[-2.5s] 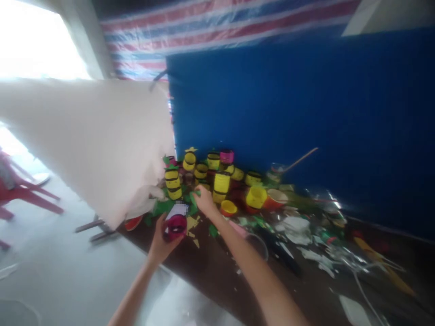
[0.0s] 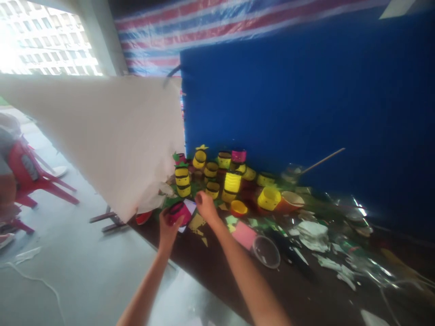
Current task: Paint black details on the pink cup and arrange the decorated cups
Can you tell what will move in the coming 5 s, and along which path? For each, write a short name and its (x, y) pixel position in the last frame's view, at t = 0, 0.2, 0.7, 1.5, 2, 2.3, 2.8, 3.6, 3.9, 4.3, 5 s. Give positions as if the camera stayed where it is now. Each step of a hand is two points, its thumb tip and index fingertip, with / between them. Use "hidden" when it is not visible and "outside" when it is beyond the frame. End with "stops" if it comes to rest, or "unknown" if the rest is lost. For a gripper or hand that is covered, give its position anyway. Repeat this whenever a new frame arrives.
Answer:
pink cup with black rim: (179, 215) (189, 216) (237, 231) (243, 239) stops
long red paintbrush: hidden hidden hidden (328, 195) (325, 187) (323, 184) (323, 182) (357, 194) (350, 203) (338, 208) (338, 214)
left hand: (181, 215)/(170, 207) (194, 222)/(181, 208) (228, 222)/(233, 221) (235, 231)/(251, 230) stops
right hand: (197, 198)/(194, 195) (214, 215)/(211, 215) (298, 263)/(291, 252) (317, 191)/(313, 197) (310, 189)/(308, 197) (309, 189)/(306, 196) (308, 187)/(305, 194) (335, 192)/(329, 196) (331, 201)/(323, 202) (320, 207)/(310, 203) (318, 209)/(307, 206)

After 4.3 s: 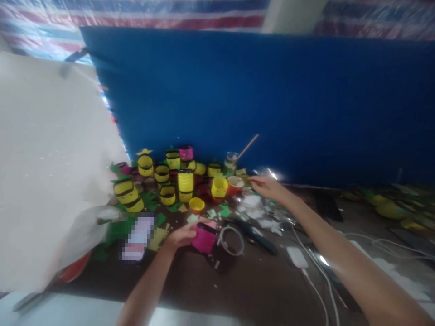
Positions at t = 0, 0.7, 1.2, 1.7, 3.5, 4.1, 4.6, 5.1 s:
pink cup with black rim: (204, 237) (204, 237) (203, 237) (204, 240) (203, 240) hidden hidden (194, 254)
long red paintbrush: (262, 181) (262, 186) hidden hidden (306, 238) (241, 255) (195, 277) (195, 277)

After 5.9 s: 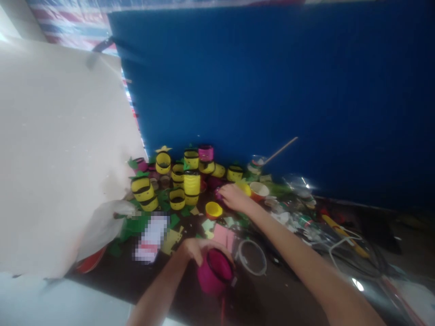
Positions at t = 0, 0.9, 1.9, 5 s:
long red paintbrush: (223, 312) hidden hidden (265, 215)
right hand: (222, 197)/(220, 197) (200, 191)/(200, 180) (200, 193)/(204, 184) (254, 205)/(250, 207)

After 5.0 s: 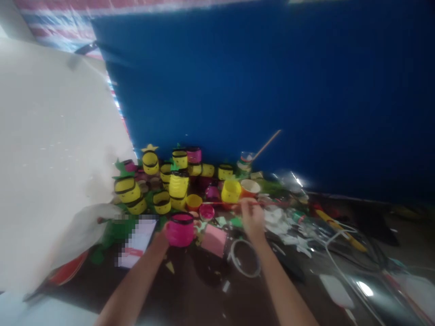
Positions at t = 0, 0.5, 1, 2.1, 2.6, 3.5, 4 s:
pink cup with black rim: hidden hidden (83, 234) hidden (125, 264) (162, 228) (154, 242)
long red paintbrush: (246, 203) (253, 199) (262, 198) (273, 198) (278, 199) (278, 200) (284, 200)
white tissue: (83, 231) (83, 231) (83, 231) hidden (141, 214) (159, 213) (159, 213)
right hand: (242, 199)/(239, 202) (240, 197)/(239, 202) (249, 195)/(246, 200) (257, 195)/(254, 198) (261, 194)/(258, 199) (265, 195)/(258, 197) (270, 194)/(263, 197)

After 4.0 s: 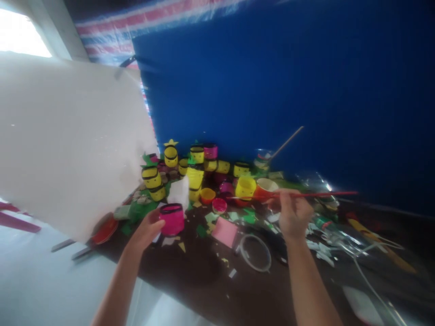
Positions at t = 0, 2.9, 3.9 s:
pink cup with black rim: (171, 219) (206, 212) (207, 212)
long red paintbrush: (298, 195) (250, 198) (247, 198)
left hand: (167, 221)/(172, 209) (200, 202)/(207, 205) (202, 203)/(208, 206)
right hand: (282, 188)/(275, 191) (236, 198)/(234, 205) (240, 195)/(239, 202)

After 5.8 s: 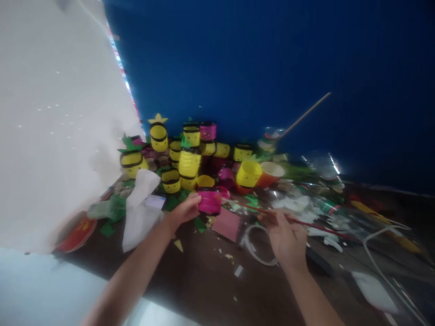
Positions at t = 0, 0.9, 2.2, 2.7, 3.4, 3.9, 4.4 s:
long red paintbrush: (281, 217) (284, 217) (288, 228) (288, 231) (285, 220) stops
right hand: (276, 210)/(273, 212) (279, 212)/(276, 212) (270, 219)/(267, 217) (270, 222)/(263, 218) (279, 211)/(273, 216) (273, 211)/(266, 214) (275, 210)/(269, 213)

